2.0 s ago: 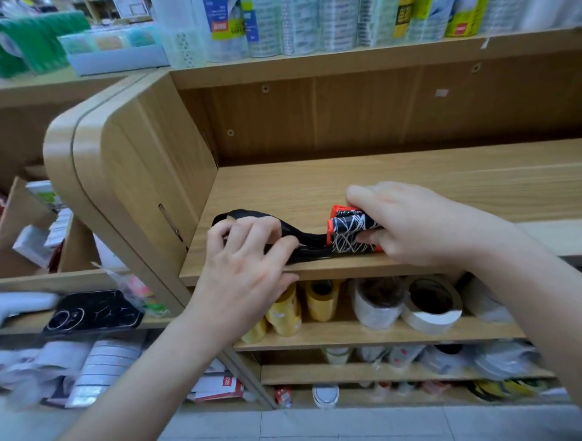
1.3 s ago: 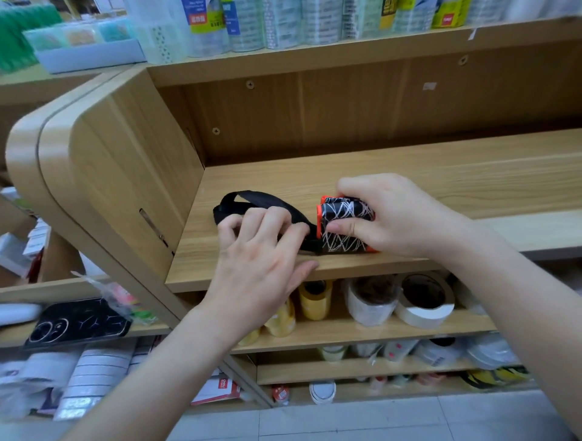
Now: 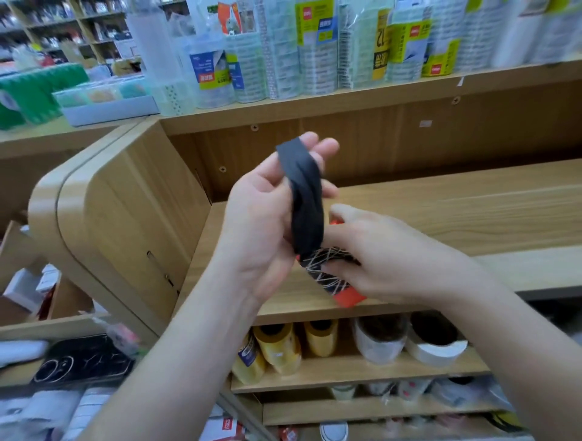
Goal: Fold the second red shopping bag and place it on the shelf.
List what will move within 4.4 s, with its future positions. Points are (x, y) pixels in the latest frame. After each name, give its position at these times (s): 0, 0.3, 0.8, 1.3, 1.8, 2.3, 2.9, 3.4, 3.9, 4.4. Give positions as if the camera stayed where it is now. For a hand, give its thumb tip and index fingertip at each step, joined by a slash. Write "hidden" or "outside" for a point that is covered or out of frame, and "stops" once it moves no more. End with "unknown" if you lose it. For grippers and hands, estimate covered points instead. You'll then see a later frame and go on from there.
red shopping bag with black-and-white pattern: (329, 271) (363, 297) (411, 308) (389, 294) (407, 314) (374, 281) (383, 285) (394, 299) (389, 293) (361, 270)
left hand: (312, 162)/(331, 145) (263, 201)/(264, 177) (281, 198)/(282, 221) (291, 180)/(330, 178) (335, 277)/(329, 267) (289, 179)/(329, 178) (330, 232)/(310, 179) (296, 195)/(312, 207) (315, 199)/(332, 211) (333, 232)/(339, 243)
right hand: (316, 259)/(292, 246) (320, 252)/(319, 274) (360, 269)/(340, 280) (334, 263)/(316, 252) (346, 281)/(346, 289) (344, 268)/(302, 209) (352, 248)/(341, 249) (361, 264)/(336, 239) (347, 266)/(315, 235) (356, 246)/(346, 234)

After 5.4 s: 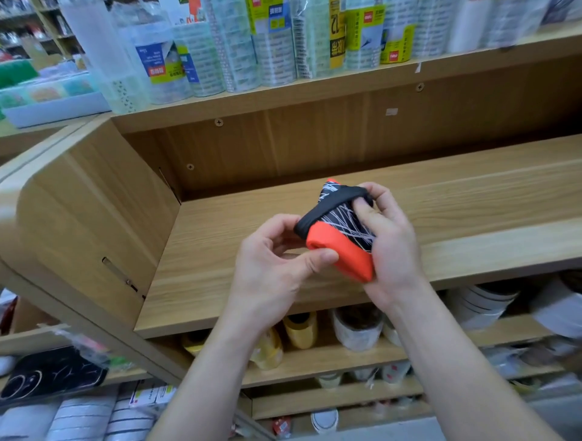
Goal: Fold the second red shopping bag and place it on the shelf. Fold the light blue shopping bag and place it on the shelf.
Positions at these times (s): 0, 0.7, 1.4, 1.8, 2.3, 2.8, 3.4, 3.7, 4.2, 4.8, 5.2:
red shopping bag with black-and-white pattern: (341, 229) (346, 203) (319, 234) (429, 265) outside outside outside outside outside outside outside
left hand: (346, 255)/(318, 229) (341, 231)/(334, 227) (337, 250)/(305, 191) (451, 257)/(430, 228) outside outside outside outside outside outside outside
right hand: (345, 200)/(349, 192) (341, 204)/(370, 177) (347, 190)/(334, 174) (459, 248)/(435, 233) outside outside outside outside outside outside outside

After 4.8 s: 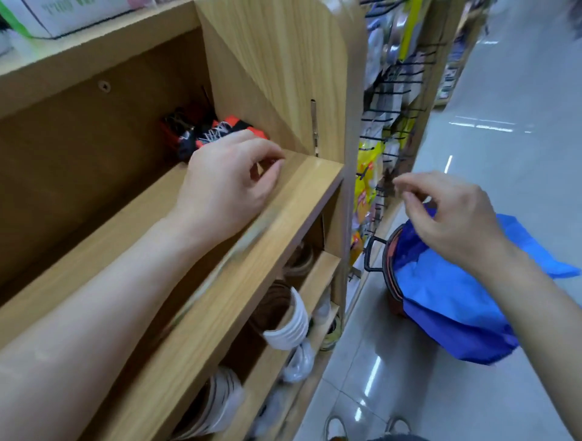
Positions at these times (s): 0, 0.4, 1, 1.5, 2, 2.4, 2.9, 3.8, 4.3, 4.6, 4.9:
light blue shopping bag: (450, 291) (450, 291) (450, 291) (483, 275) (492, 252) (562, 183) (490, 270) outside outside outside outside
left hand: (280, 158)/(282, 152) (451, 221)/(454, 224) (485, 314)/(487, 308) (480, 310)/(487, 292) (511, 205)/(518, 205) (568, 159)/(524, 147) (517, 265)/(513, 239) outside unknown
right hand: (408, 191)/(394, 182) (541, 280)/(529, 264) (540, 327)/(539, 320) (514, 287)/(512, 284) (550, 295)/(561, 236) outside outside outside outside outside outside

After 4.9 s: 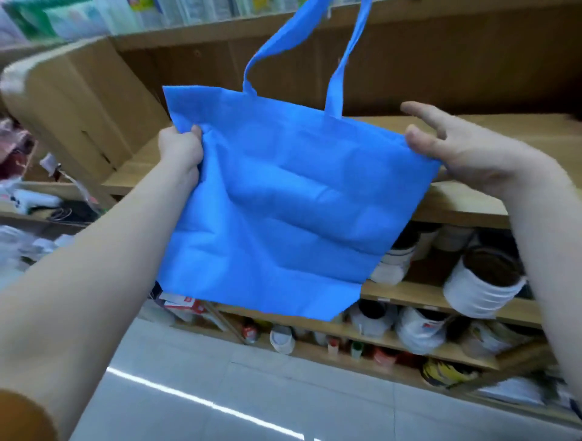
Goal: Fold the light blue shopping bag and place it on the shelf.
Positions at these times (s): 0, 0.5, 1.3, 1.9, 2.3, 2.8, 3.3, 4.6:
light blue shopping bag: (286, 205) (291, 206) (274, 154) (241, 149) (242, 137) (253, 135) (240, 139) (245, 158)
left hand: (198, 124)/(196, 123) (189, 132)/(190, 126) (215, 137)/(216, 108) (171, 222)/(212, 167) (175, 159)/(169, 175) (178, 158)/(176, 144) (181, 204)/(194, 158) (170, 168)/(184, 157)
right hand: (394, 126)/(391, 109) (372, 122)/(373, 113) (307, 154)/(323, 135) (290, 236)/(279, 172) (330, 168)/(332, 172) (333, 156)/(347, 133) (286, 204)/(297, 167) (326, 165)/(322, 154)

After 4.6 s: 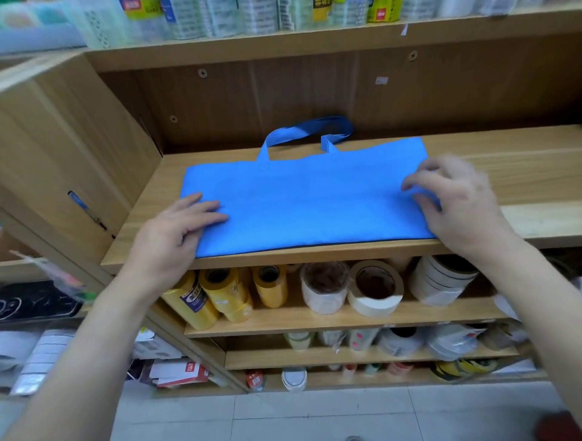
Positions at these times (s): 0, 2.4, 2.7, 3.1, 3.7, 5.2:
light blue shopping bag: (309, 200) (282, 174) (325, 190) (321, 202) (324, 199) (330, 216)
left hand: (204, 225)/(224, 207) (299, 226)/(296, 214) (311, 222)/(285, 186) (318, 252)/(310, 227) (309, 232)/(310, 225) (330, 203)/(321, 183)
right hand: (412, 199)/(403, 187) (358, 150)/(308, 171) (334, 188)/(374, 137) (322, 208)/(366, 145) (325, 181)/(331, 156) (342, 155)/(331, 146)

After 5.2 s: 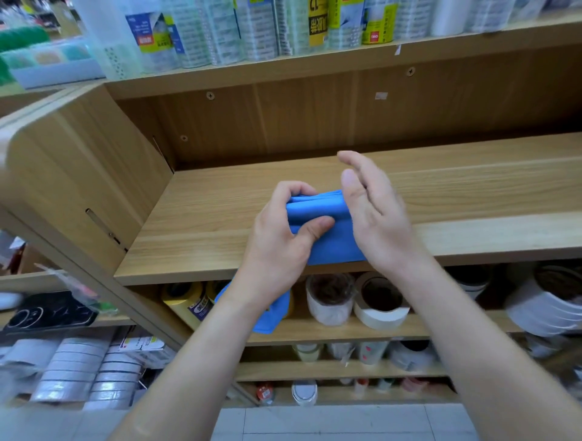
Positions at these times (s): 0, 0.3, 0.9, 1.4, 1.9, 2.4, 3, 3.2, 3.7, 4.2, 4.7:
light blue shopping bag: (327, 229) (349, 229) (378, 219) (352, 223) (349, 223) (372, 214) (362, 223) (353, 230) (366, 235) (406, 251) (416, 229)
left hand: (328, 217)/(318, 198) (333, 251)/(335, 194) (186, 201)/(186, 212) (338, 242)/(317, 196) (334, 242)/(318, 214) (304, 291)/(293, 297) (308, 237)/(320, 164) (343, 210)/(340, 167) (317, 173)/(311, 173) (332, 226)/(345, 192) (288, 214)/(335, 200)
right hand: (337, 171)/(328, 162) (346, 244)/(375, 230) (376, 229)/(401, 214) (355, 237)/(363, 217) (350, 228)/(349, 201) (392, 216)/(350, 196) (389, 212)/(328, 178) (352, 239)/(315, 213) (330, 231)/(326, 231) (368, 226)/(358, 230) (384, 213)/(355, 151)

